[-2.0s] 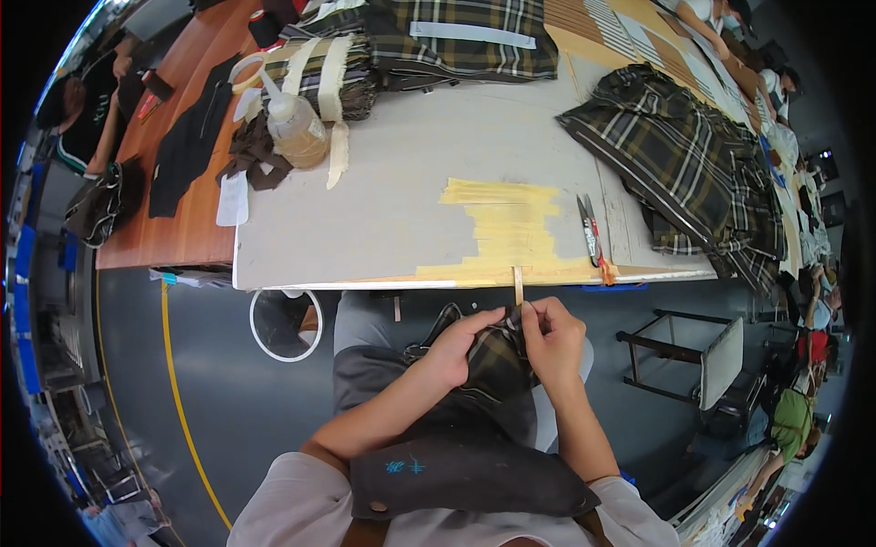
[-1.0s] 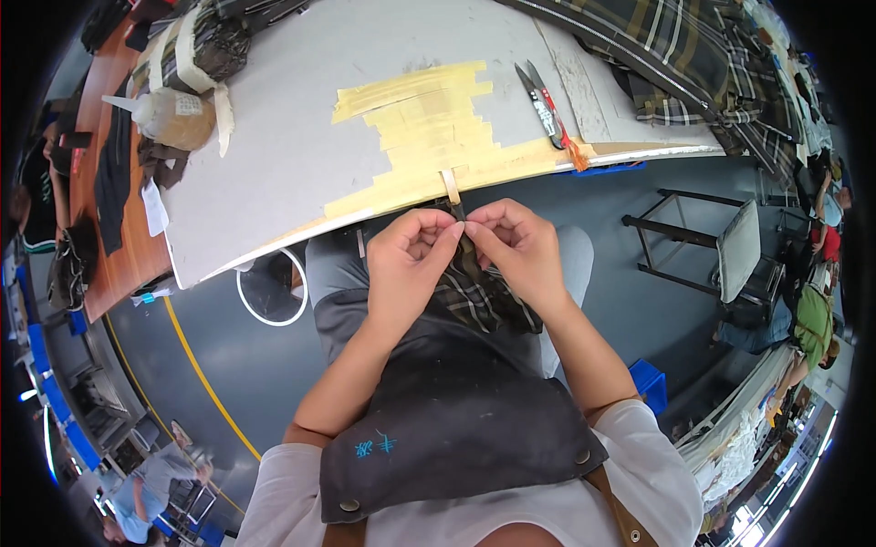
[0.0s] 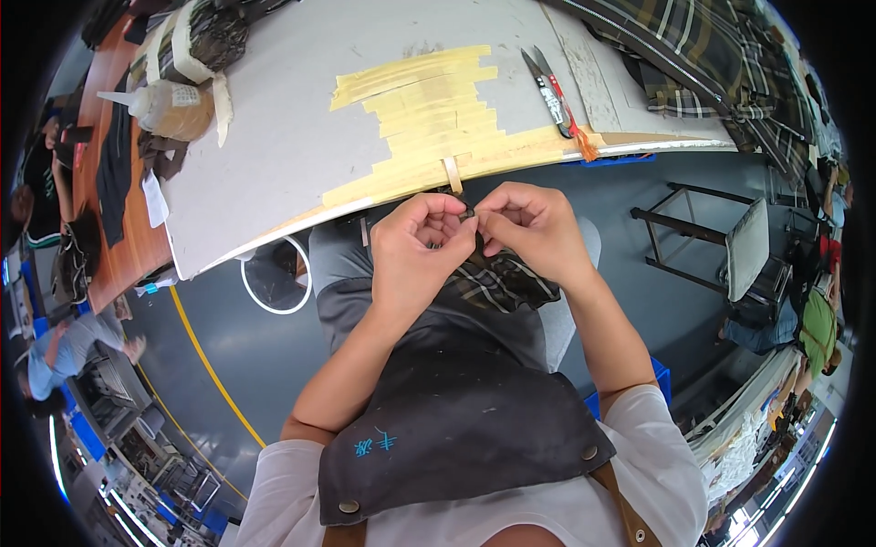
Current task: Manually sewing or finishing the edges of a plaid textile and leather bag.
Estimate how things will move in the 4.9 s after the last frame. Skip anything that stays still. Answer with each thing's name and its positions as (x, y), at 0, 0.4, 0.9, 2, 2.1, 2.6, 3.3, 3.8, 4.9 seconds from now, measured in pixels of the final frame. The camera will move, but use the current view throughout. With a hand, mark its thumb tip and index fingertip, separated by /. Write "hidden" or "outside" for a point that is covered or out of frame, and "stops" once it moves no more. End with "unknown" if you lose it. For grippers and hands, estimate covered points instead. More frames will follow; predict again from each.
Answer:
olive plaid zippered bag: (490, 278) (488, 274) (480, 267) (469, 250) (472, 248) (474, 254) (464, 318) (455, 393) (453, 429)
left hand: (467, 221)/(460, 210) (460, 215)/(455, 209) (457, 211)/(454, 212) (451, 196)/(451, 193) (448, 193)/(450, 201) (448, 187)/(450, 191) (436, 316)/(454, 272) (411, 415)/(410, 318) (399, 397)/(420, 322)
right hand: (481, 216)/(477, 219) (479, 218)/(479, 218) (472, 205)/(477, 204) (474, 207)/(474, 191) (471, 199)/(471, 186) (480, 217)/(476, 190) (488, 316)/(502, 309) (479, 381)/(479, 371) (412, 421)/(404, 395)

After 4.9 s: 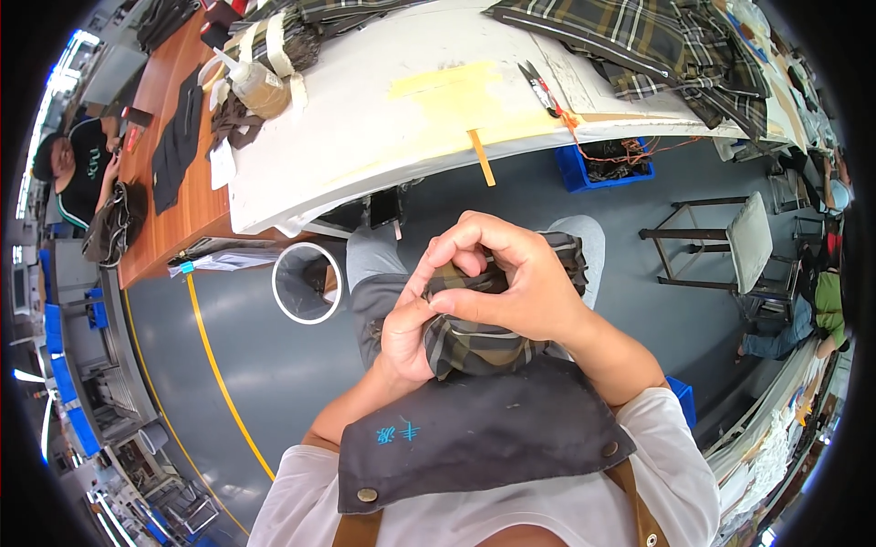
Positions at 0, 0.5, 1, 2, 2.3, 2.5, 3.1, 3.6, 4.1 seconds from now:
olive plaid zippered bag: (482, 328) (501, 306) (542, 329) (502, 280) (496, 253) (493, 246) (492, 239) (496, 238) (485, 219)
left hand: (432, 297)/(450, 243) (462, 329)/(423, 217) (531, 320)/(567, 282) (508, 277)/(527, 253) (490, 231)/(509, 228) (478, 216)/(495, 217) (474, 208)/(492, 210) (477, 205)/(497, 204) (470, 185)/(484, 187)
right hand: (444, 304)/(440, 263) (537, 286)/(543, 270) (634, 222)/(637, 186) (550, 260)/(536, 250) (516, 226)/(513, 222) (508, 217)/(505, 215) (508, 204)/(507, 205) (507, 192)/(507, 197) (510, 210)/(508, 196)

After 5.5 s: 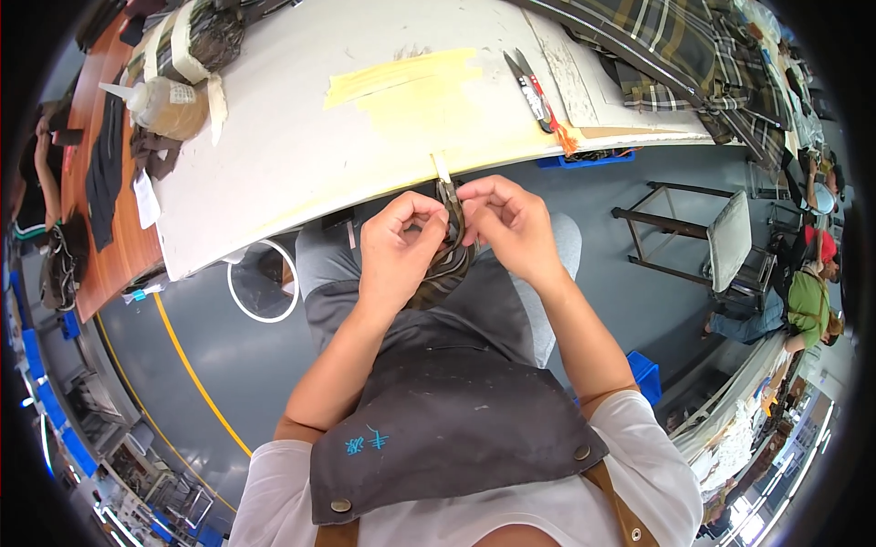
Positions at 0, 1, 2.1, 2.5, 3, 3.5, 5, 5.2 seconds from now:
olive plaid zippered bag: (446, 257) (450, 253) (462, 266) (471, 265) (470, 266) (466, 269) (470, 416) (523, 383)
left hand: (443, 216)/(444, 217) (445, 201)/(443, 207) (468, 240)/(451, 239) (473, 237)/(460, 246) (475, 237)/(461, 248) (455, 237)/(440, 232) (454, 373)/(461, 367) (445, 345)/(444, 325)
right hand: (459, 212)/(462, 202) (458, 193)/(462, 180) (455, 199)/(456, 182) (450, 188)/(455, 176) (451, 193)/(454, 176) (453, 205)/(449, 178) (484, 393)/(474, 353) (529, 346)/(523, 323)

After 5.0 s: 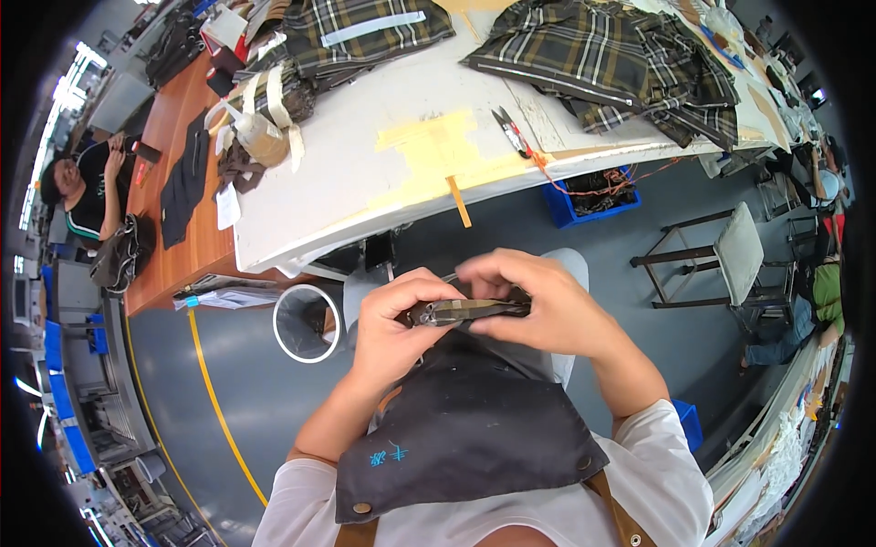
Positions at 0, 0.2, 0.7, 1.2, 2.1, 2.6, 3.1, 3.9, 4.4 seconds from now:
olive plaid zippered bag: (463, 313) (500, 283) outside outside outside hidden hidden hidden hidden
olive plaid zippered bag: (564, 55) (564, 55) (561, 44) (516, 45) (476, 288) (463, 298) (455, 281) (474, 274) (461, 251)
left hand: (459, 318)/(462, 302) (452, 298)/(451, 282) outside (471, 39)/(465, 22) (454, 317)/(460, 294) (431, 301)/(432, 290) (462, 307)/(454, 287) (478, 311)/(484, 300) (480, 297)/(486, 283)
right hand: (481, 325)/(468, 282) (505, 264)/(494, 240) (541, 87)/(535, 70) (567, 61)/(561, 44) (497, 302)/(491, 287) (499, 305)/(512, 292) (486, 301)/(483, 287) (503, 287)/(499, 275) (504, 277)/(499, 266)

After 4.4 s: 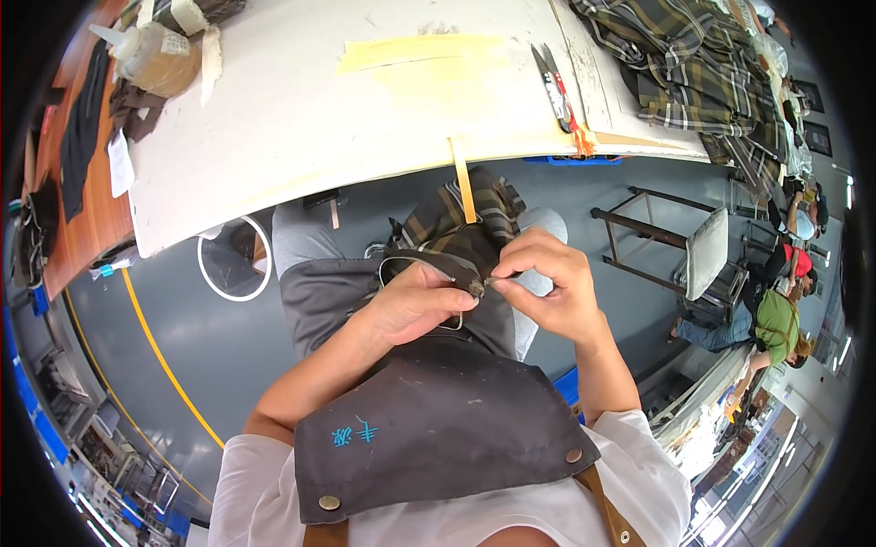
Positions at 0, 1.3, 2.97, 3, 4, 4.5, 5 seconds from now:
olive plaid zippered bag: (458, 246) (466, 247) (457, 266) (458, 265) (462, 258) (464, 258) (467, 253)
left hand: (469, 301)/(477, 280) (444, 223)/(468, 232) (452, 200)/(444, 191) (455, 200)/(450, 193) (442, 185)/(436, 183) (445, 184)/(445, 187) (442, 179)/(444, 182)
right hand: (504, 281)/(505, 275) (494, 237)/(495, 238) (467, 200)/(472, 184) (466, 200)/(471, 184) (465, 194)/(468, 185) (462, 189)/(468, 181) (461, 181)/(463, 177)

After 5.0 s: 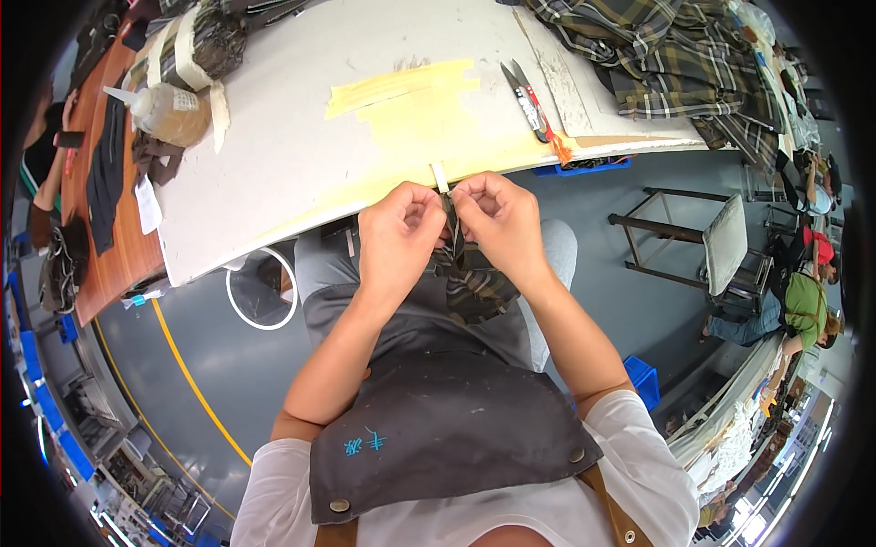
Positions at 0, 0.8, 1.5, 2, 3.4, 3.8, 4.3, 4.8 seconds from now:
olive plaid zippered bag: (465, 269) (472, 262) (463, 247) (468, 251) (467, 248) (469, 259) (468, 244) (465, 252)
left hand: (435, 202)/(438, 205) (464, 248)/(456, 254) (447, 205)/(445, 211) (446, 198)/(444, 209) (439, 192)/(445, 201) (448, 197)/(451, 206) (445, 206)/(445, 215) (444, 208)/(444, 218)

